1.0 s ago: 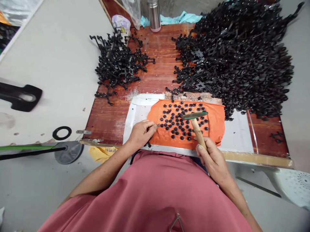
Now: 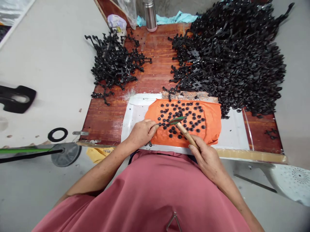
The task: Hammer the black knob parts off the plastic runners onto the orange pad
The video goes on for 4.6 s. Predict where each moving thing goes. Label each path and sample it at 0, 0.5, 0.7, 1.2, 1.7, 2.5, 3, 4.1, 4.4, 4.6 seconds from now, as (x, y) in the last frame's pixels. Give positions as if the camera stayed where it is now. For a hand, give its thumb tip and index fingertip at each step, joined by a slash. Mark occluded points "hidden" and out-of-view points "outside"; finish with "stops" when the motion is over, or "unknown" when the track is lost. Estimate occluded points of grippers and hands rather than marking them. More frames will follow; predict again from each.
wooden-handled hammer with green head: (185, 133) (172, 130) (169, 131) (171, 131) (183, 129) (179, 127) (170, 123) (175, 121) (202, 125) (206, 128)
black plastic runner with knobs: (156, 129) (155, 130) (154, 130) (150, 132) (154, 127) (157, 124) (157, 124) (153, 125) (155, 122) (157, 121)
left hand: (157, 126)/(153, 133) (157, 126)/(155, 132) (157, 126)/(155, 131) (151, 125)/(147, 133) (153, 120)/(150, 128) (156, 121)/(152, 128) (156, 122)/(151, 128) (153, 114)/(153, 111) (156, 113)/(155, 114) (157, 114)/(157, 116)
right hand: (191, 145)/(186, 136) (184, 142)/(176, 127) (182, 143)/(174, 128) (182, 143)/(175, 128) (191, 143)/(185, 125) (189, 140)/(183, 124) (181, 134)/(174, 119) (170, 137)/(168, 128) (194, 136)/(193, 131) (198, 137)/(197, 131)

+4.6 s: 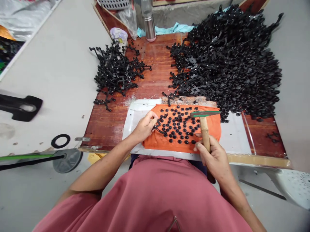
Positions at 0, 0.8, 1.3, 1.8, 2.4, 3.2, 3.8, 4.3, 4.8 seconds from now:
wooden-handled hammer with green head: (205, 132) (197, 132) (181, 127) (172, 124) (177, 123) (182, 129) (204, 133) (194, 132) (189, 134)
black plastic runner with knobs: (156, 126) (158, 127) (159, 128) (157, 127) (161, 138) (152, 136) (157, 133) stops
left hand: (157, 119)/(156, 121) (158, 120)/(157, 121) (157, 124)/(158, 121) (157, 123)/(158, 119) (167, 135)/(163, 136) (160, 131)/(157, 130) (163, 130)/(159, 128) stops
right hand: (198, 142)/(196, 135) (195, 143)/(190, 138) (188, 139)/(183, 123) (183, 135)/(176, 121) (171, 136)/(172, 138) (177, 142)/(174, 136) (196, 142)/(195, 137) (193, 143)/(189, 141) (190, 144)/(185, 139)

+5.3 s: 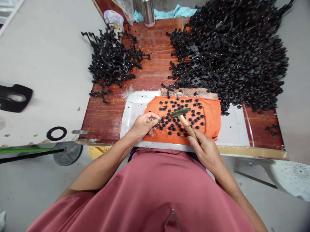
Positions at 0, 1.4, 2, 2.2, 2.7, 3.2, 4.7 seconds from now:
wooden-handled hammer with green head: (187, 127) (231, 123) (225, 122) (223, 122) (225, 122) (224, 121) (225, 123)
black plastic runner with knobs: (156, 124) (110, 88) hidden hidden hidden hidden hidden
black plastic runner with knobs: (168, 88) (168, 88) (168, 88) (168, 88) (168, 88) (175, 86) (157, 123)
left hand: (163, 120)/(159, 120) (120, 89)/(117, 79) (161, 118)/(159, 124) (162, 117)/(164, 118) (169, 103)/(166, 105) (171, 87)/(174, 87) (156, 117)/(155, 121)
right hand: (189, 137)/(184, 130) (227, 130)/(226, 118) (221, 127)/(215, 126) (222, 127)/(215, 123) (222, 127)/(215, 123) (223, 127)/(216, 120) (218, 128)/(216, 127)

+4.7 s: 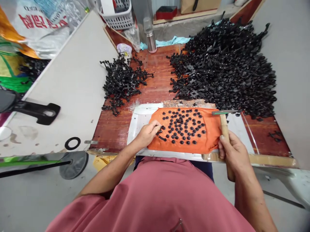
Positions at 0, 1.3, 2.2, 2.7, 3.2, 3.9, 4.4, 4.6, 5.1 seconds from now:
wooden-handled hammer with green head: (225, 131) (175, 130) (184, 119) (187, 125) (200, 129) (195, 129) (188, 128) (184, 125) (186, 125)
black plastic runner with knobs: (160, 132) (160, 133) (166, 128) (156, 122) (158, 122) stops
left hand: (160, 127)/(159, 130) (159, 129)/(159, 125) (163, 129)/(161, 121) (160, 119)/(156, 119) (164, 117)/(160, 118) stops
right hand: (219, 135)/(217, 135) (186, 142)/(179, 127) (173, 133)/(176, 131) (185, 135)/(183, 123) (196, 140)/(196, 130) (194, 140)/(192, 131) (192, 138)/(187, 127) (189, 135)/(185, 125) (192, 135)/(187, 125)

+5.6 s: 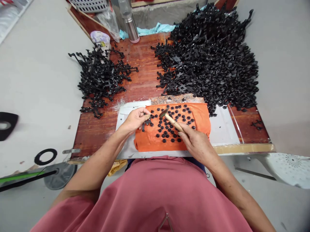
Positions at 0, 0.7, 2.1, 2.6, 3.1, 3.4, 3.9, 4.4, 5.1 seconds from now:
wooden-handled hammer with green head: (174, 123) (173, 121) (173, 120) (172, 118) (169, 117) (163, 114) (162, 114) (174, 111) (174, 112)
black plastic runner with knobs: (146, 121) (145, 116) (148, 115) stops
left hand: (154, 116)/(149, 116) (148, 109)/(144, 106) (149, 112)/(147, 118) (148, 110)/(146, 117) (148, 113)/(147, 117) (149, 113)/(147, 119) stops
right hand: (181, 133)/(175, 123) (179, 130)/(175, 121) (179, 128)/(175, 120) (179, 127)/(174, 116) (177, 124)/(172, 115) (173, 122)/(166, 109) (170, 120)/(165, 107) (181, 121)/(177, 108) (180, 122)/(176, 109)

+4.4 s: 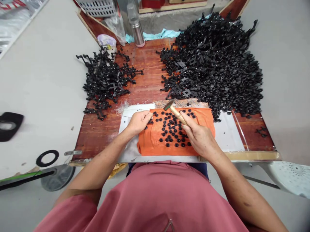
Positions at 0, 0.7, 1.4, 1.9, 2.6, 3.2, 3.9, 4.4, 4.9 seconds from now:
wooden-handled hammer with green head: (178, 116) (178, 117) (177, 116) (175, 119) (168, 117) (165, 117) (175, 116) (184, 123) (181, 123)
left hand: (152, 114)/(149, 121) (153, 115)/(148, 122) (153, 116)/(149, 122) (153, 116)/(149, 118) (153, 115)/(150, 122) (152, 116)/(149, 123) (153, 117)/(153, 114) (157, 117)/(152, 115) (156, 118)/(155, 117)
right hand: (185, 126)/(181, 112) (185, 127)/(181, 114) (184, 128)/(180, 114) (182, 129)/(177, 115) (177, 126)/(171, 111) (175, 125)/(168, 112) (181, 127)/(177, 113) (188, 134)/(184, 121) (187, 134)/(182, 122)

